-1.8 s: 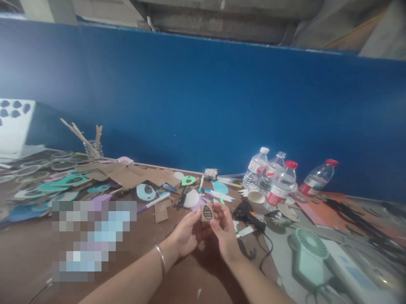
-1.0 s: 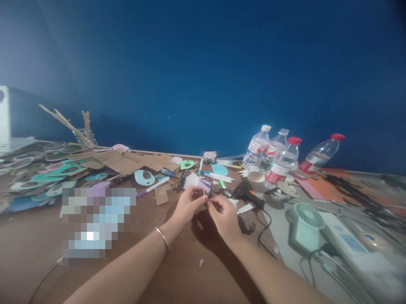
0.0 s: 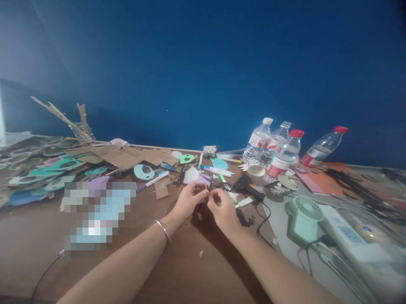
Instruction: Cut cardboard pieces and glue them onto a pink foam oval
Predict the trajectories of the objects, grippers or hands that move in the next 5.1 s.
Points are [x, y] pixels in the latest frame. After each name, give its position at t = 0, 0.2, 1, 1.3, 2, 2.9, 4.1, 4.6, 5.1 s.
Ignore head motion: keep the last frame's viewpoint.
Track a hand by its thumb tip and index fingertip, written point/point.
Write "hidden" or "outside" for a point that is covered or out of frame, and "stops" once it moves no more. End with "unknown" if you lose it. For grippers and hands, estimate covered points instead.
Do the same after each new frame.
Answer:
small cardboard piece with black striped oval: [208, 193] [207, 191] [208, 191] [208, 192] [208, 192] [209, 192] [199, 185] [209, 194] [205, 189]
left hand: [208, 191]/[205, 188] [205, 188]/[203, 186] [207, 190]/[205, 187] [207, 189]/[204, 187] [208, 191]/[208, 190] [208, 191]/[210, 190] [198, 184]/[202, 181] [207, 192]/[204, 185] [201, 184]/[204, 184]
right hand: [210, 197]/[210, 200] [211, 196]/[209, 199] [210, 197]/[209, 201] [210, 197]/[208, 200] [211, 197]/[211, 200] [215, 194]/[215, 195] [233, 185]/[231, 187] [204, 202]/[211, 185] [207, 197]/[212, 183]

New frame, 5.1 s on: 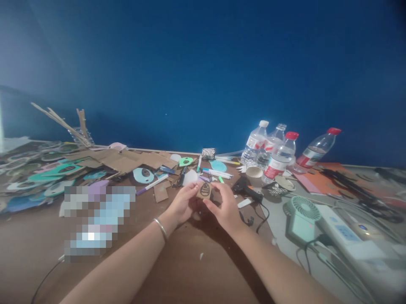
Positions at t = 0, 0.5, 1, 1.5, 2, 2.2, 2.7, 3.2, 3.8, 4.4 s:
left hand: [200, 186]/[204, 186] [202, 188]/[203, 182] [204, 190]/[200, 188] [204, 190]/[201, 188] [205, 189]/[205, 188] [200, 189]/[194, 191] [206, 198]/[207, 199] [201, 198]/[202, 202] [202, 200]/[202, 203] [203, 201]/[204, 203]
right hand: [207, 199]/[211, 185] [209, 201]/[205, 195] [211, 200]/[207, 200] [211, 199]/[208, 200] [213, 200]/[210, 201] [218, 194]/[217, 196] [213, 196]/[211, 197] [211, 198]/[208, 198] [212, 197]/[210, 202] [211, 199]/[209, 202]

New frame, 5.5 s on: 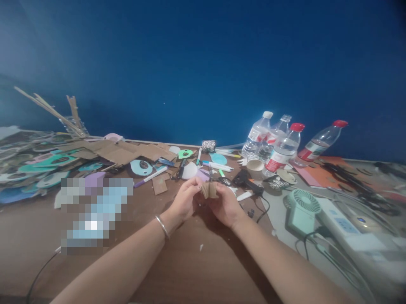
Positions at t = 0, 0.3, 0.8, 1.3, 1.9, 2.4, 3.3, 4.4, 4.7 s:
small cardboard piece with black striped oval: [209, 190] [208, 189] [208, 185] [208, 181] [204, 191] [199, 185] [189, 170] [198, 179] [197, 179]
black-handled scissors: [212, 178] [212, 178] [212, 178] [212, 178] [212, 178] [210, 184] [221, 181] [197, 199] [198, 200]
white marker with green cap: [223, 177] [223, 177] [223, 177] [223, 177] [223, 177] [223, 177] [217, 164] [221, 185] [221, 185]
left hand: [203, 188]/[200, 191] [199, 185]/[197, 188] [195, 182]/[193, 186] [191, 178]/[189, 182] [201, 181]/[201, 183] [197, 183]/[197, 179] [194, 177]/[185, 168] [201, 186]/[193, 180] [201, 185]/[192, 178]
right hand: [213, 187]/[213, 190] [215, 184]/[211, 185] [217, 182]/[216, 182] [223, 179]/[222, 177] [218, 189]/[215, 191] [213, 190]/[220, 185] [220, 180]/[223, 175] [194, 201]/[193, 201] [196, 201]/[202, 211]

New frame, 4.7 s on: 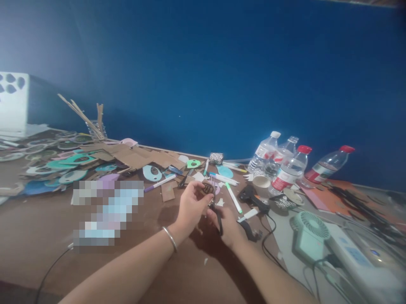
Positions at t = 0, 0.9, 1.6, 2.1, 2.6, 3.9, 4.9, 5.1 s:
black-handled scissors: [216, 209] [219, 207] [219, 205] [218, 205] [218, 204] [220, 201] stops
left hand: [210, 195]/[202, 188] [215, 199]/[206, 190] [215, 198]/[207, 189] [214, 196]/[207, 188] [212, 194]/[206, 183] stops
right hand: [205, 211]/[210, 222] [209, 208]/[204, 210] [211, 208]/[208, 216] [212, 209]/[212, 218] [212, 208]/[215, 220] [214, 205]/[222, 220] stops

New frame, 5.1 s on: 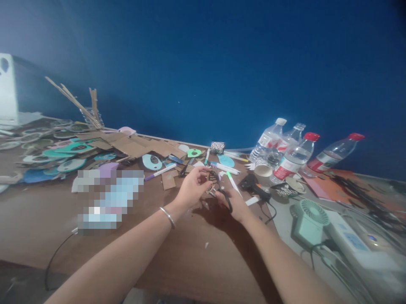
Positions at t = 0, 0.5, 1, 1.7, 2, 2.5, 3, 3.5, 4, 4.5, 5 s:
left hand: [211, 183]/[210, 171] [211, 182]/[209, 171] [212, 185]/[213, 173] [211, 183]/[212, 172] [210, 181]/[209, 171] [208, 179]/[208, 171] [206, 177]/[209, 172] [205, 176]/[209, 171] [207, 178]/[212, 173] [206, 177]/[212, 173] [206, 174]/[206, 171]

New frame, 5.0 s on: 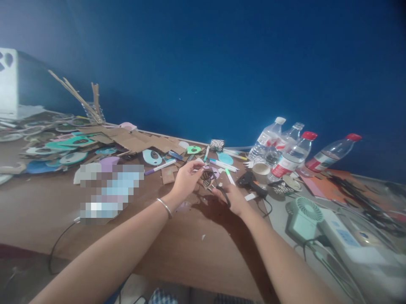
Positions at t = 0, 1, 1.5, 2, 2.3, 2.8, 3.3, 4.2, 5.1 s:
left hand: [204, 169]/[205, 167] [204, 172]/[202, 166] [204, 170]/[202, 166] [206, 170]/[208, 175] [210, 174]/[209, 179] [210, 174]/[209, 180] [210, 175]/[210, 180] [210, 175]/[210, 181] [212, 178]/[209, 184]
right hand: [212, 191]/[221, 201] [212, 190]/[217, 199] [211, 191]/[222, 202] [211, 191]/[218, 203] [208, 193]/[209, 200] [210, 193]/[217, 204] [209, 194]/[211, 201] [210, 194]/[215, 204] unknown

